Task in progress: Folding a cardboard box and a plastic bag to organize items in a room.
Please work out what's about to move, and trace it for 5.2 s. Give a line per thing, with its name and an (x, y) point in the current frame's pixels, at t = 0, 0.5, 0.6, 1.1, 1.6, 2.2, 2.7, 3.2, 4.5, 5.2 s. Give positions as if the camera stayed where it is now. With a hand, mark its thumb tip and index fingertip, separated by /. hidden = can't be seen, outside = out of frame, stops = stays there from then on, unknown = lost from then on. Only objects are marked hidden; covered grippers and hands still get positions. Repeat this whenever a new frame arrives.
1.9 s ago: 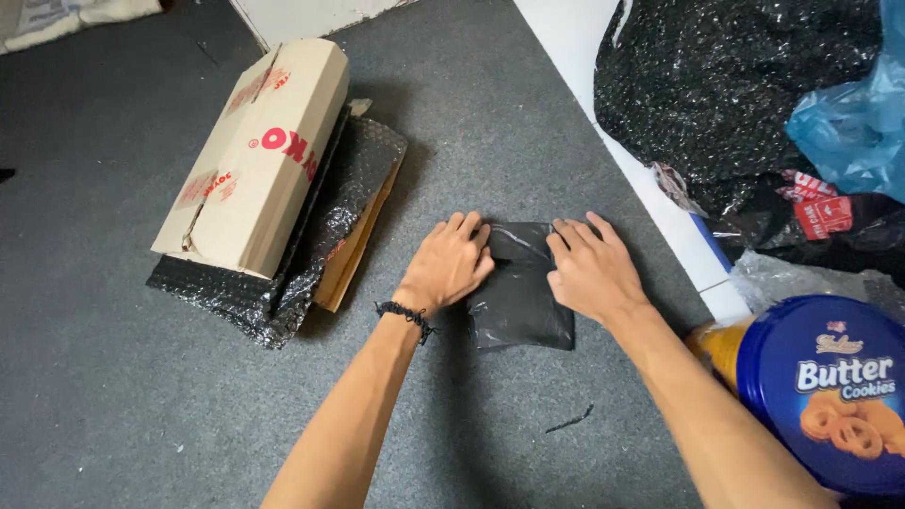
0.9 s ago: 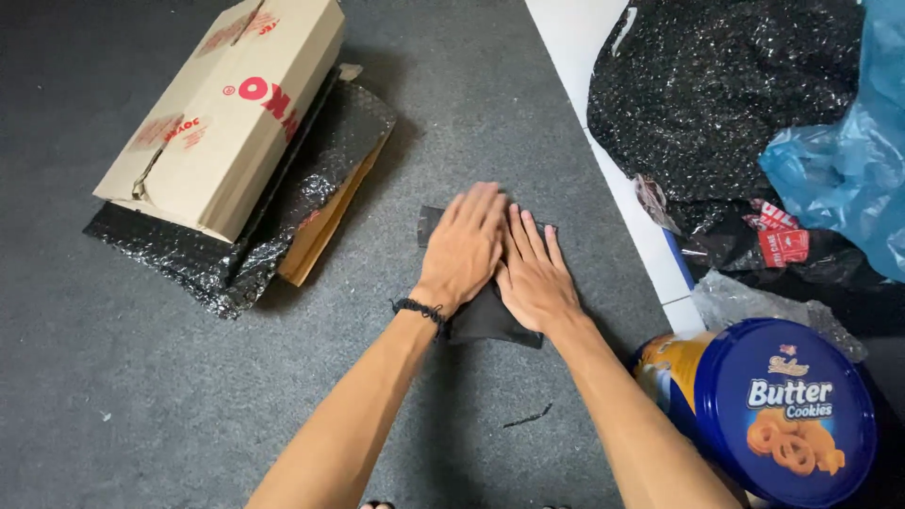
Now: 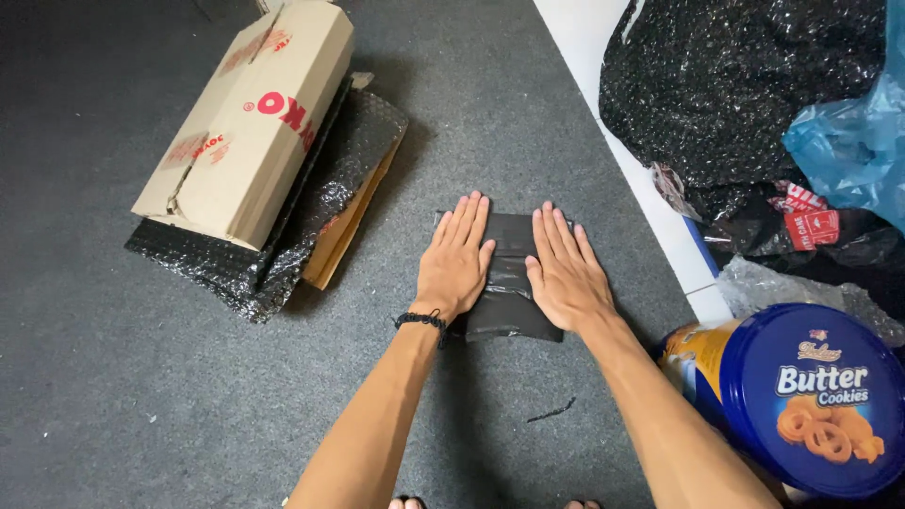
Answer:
black plastic bag: (509, 276) (508, 269) (509, 270) (512, 271) (513, 272) (510, 288) (511, 289) (500, 284) (506, 248) (505, 244)
left hand: (492, 242)/(483, 198) (470, 241)/(459, 197) (471, 242)/(460, 197) (472, 241)/(469, 206) (468, 231)/(476, 216) (473, 258)/(481, 240) (471, 280)/(475, 269) (489, 265)/(476, 259) (505, 226)/(498, 182) (507, 240)/(508, 195)
right hand: (531, 259)/(541, 210) (547, 255)/(558, 208) (546, 252)/(558, 207) (549, 239)/(551, 205) (552, 245)/(546, 214) (550, 271)/(540, 252) (565, 290)/(538, 265) (515, 267)/(535, 267) (512, 243)/(522, 199) (515, 257)/(521, 210)

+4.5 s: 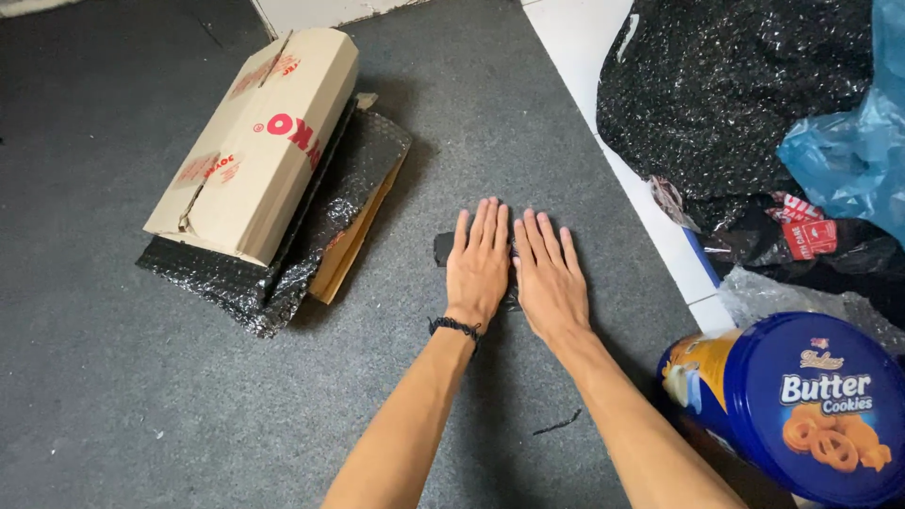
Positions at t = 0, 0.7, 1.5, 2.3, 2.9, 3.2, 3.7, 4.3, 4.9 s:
left hand: (508, 247)/(500, 204) (510, 262)/(510, 217) (485, 262)/(478, 218) (478, 251)/(492, 234) (492, 289)/(486, 253) (489, 293)/(494, 250) (500, 302)/(497, 250) (485, 290)/(479, 243) (476, 287)/(461, 240)
right hand: (515, 264)/(524, 221) (517, 278)/(523, 231) (527, 280)/(536, 233) (525, 269)/(523, 236) (533, 294)/(533, 264) (511, 286)/(515, 254) (472, 307)/(497, 250) (489, 294)/(516, 245) (512, 293)/(541, 242)

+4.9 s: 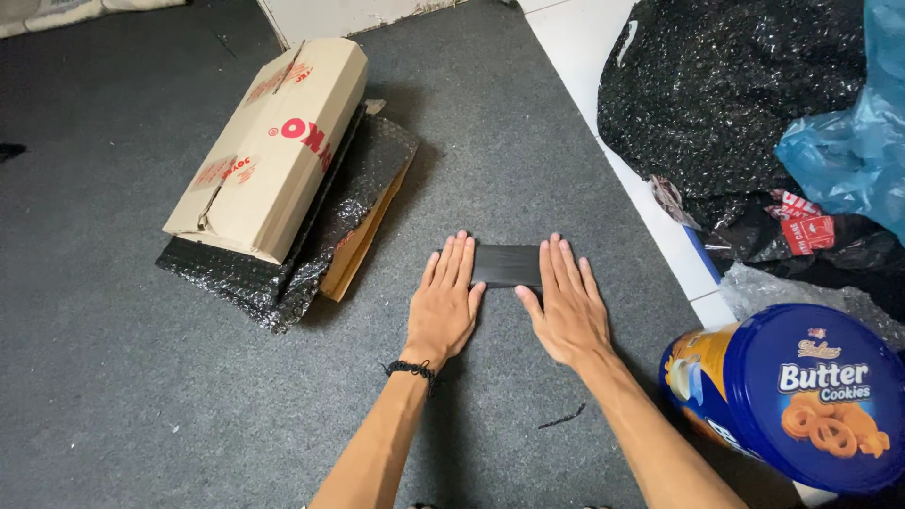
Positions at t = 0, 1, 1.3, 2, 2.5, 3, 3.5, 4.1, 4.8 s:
black plastic bag: (506, 264) (504, 266) (514, 268) (514, 267) (508, 267) (502, 265) (507, 255) (514, 222) (516, 270)
left hand: (484, 284)/(469, 238) (556, 305)/(530, 245) (545, 299)/(517, 242) (496, 291)/(478, 240) (479, 270)/(476, 222) (494, 263)/(468, 250) (497, 259)/(478, 246) (504, 239)/(500, 223) (486, 290)/(517, 258)
right hand: (520, 290)/(548, 241) (536, 293)/(554, 246) (538, 293)/(555, 246) (536, 294)/(555, 247) (519, 327)/(555, 282) (504, 339)/(516, 308) (532, 265)/(548, 246) (527, 238)/(547, 200) (547, 291)/(526, 263)

